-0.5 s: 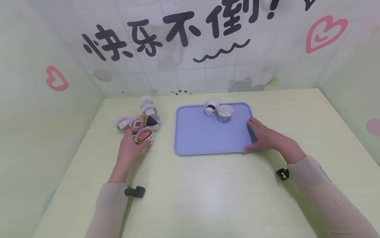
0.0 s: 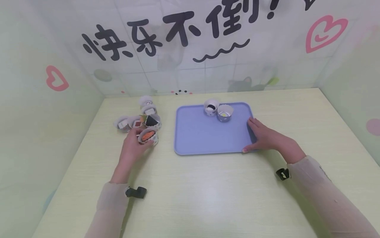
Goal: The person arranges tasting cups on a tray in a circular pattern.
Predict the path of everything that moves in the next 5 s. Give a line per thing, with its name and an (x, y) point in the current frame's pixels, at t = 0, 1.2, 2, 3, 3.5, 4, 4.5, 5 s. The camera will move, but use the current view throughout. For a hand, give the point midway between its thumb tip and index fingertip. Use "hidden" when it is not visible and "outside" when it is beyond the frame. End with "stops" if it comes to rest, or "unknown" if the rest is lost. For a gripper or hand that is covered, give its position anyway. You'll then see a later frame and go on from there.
tasting cup with orange salmon sushi: (148, 137) (166, 130) (185, 126) (219, 127) (225, 126) (227, 123) stops
left hand: (143, 135) (161, 128) (180, 124) (213, 126) (219, 125) (221, 122) (220, 121) (217, 119)

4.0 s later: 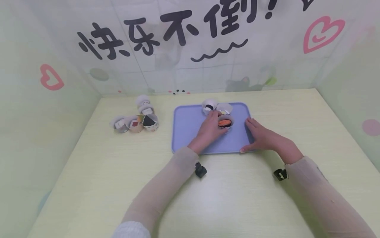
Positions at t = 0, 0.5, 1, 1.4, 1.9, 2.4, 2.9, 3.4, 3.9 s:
left hand: (219, 122) (218, 121) (215, 119) (204, 114) (184, 107) (156, 101) (126, 104) (112, 111) (109, 116)

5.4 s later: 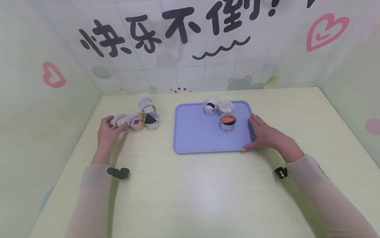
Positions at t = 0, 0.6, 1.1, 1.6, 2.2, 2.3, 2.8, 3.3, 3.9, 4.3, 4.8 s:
tasting cup with white sushi: (121, 122) (121, 121) (119, 122) (116, 122) (113, 117) (113, 116) (119, 113) (135, 111) (159, 114) (172, 116) (185, 120)
left hand: (114, 120) (114, 120) (114, 121) (109, 120) (106, 115) (106, 114) (111, 111) (128, 110) (152, 112) (164, 115) (178, 118)

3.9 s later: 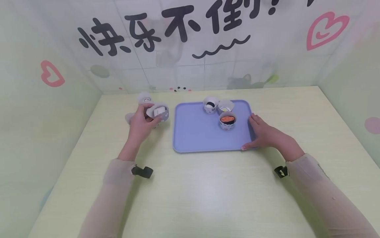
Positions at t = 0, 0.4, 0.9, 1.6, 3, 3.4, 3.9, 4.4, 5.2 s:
tasting cup with white sushi: (159, 113) (172, 115) (185, 119) (201, 124) (222, 132) (223, 132) stops
left hand: (151, 111) (164, 114) (178, 117) (195, 123) (216, 130) (217, 130) (219, 130) (218, 130) (211, 128)

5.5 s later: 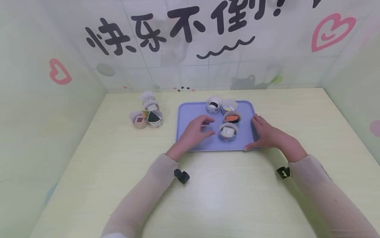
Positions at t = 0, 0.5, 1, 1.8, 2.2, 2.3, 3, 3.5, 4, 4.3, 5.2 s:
left hand: (209, 127) (199, 122) (188, 118) (167, 114) (153, 111) (148, 109) (124, 107) (127, 111) (132, 115) stops

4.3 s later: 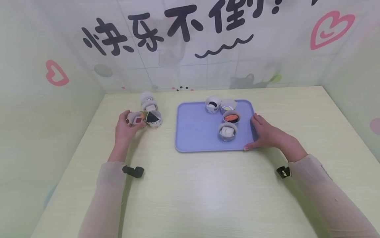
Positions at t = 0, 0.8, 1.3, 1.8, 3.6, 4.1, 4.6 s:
tasting cup with red-centered sushi roll: (137, 120) (136, 119) (132, 119) (129, 117) (151, 114) (169, 118) (179, 122)
left hand: (131, 116) (130, 117) (125, 116) (122, 114) (145, 112) (163, 117) (173, 121)

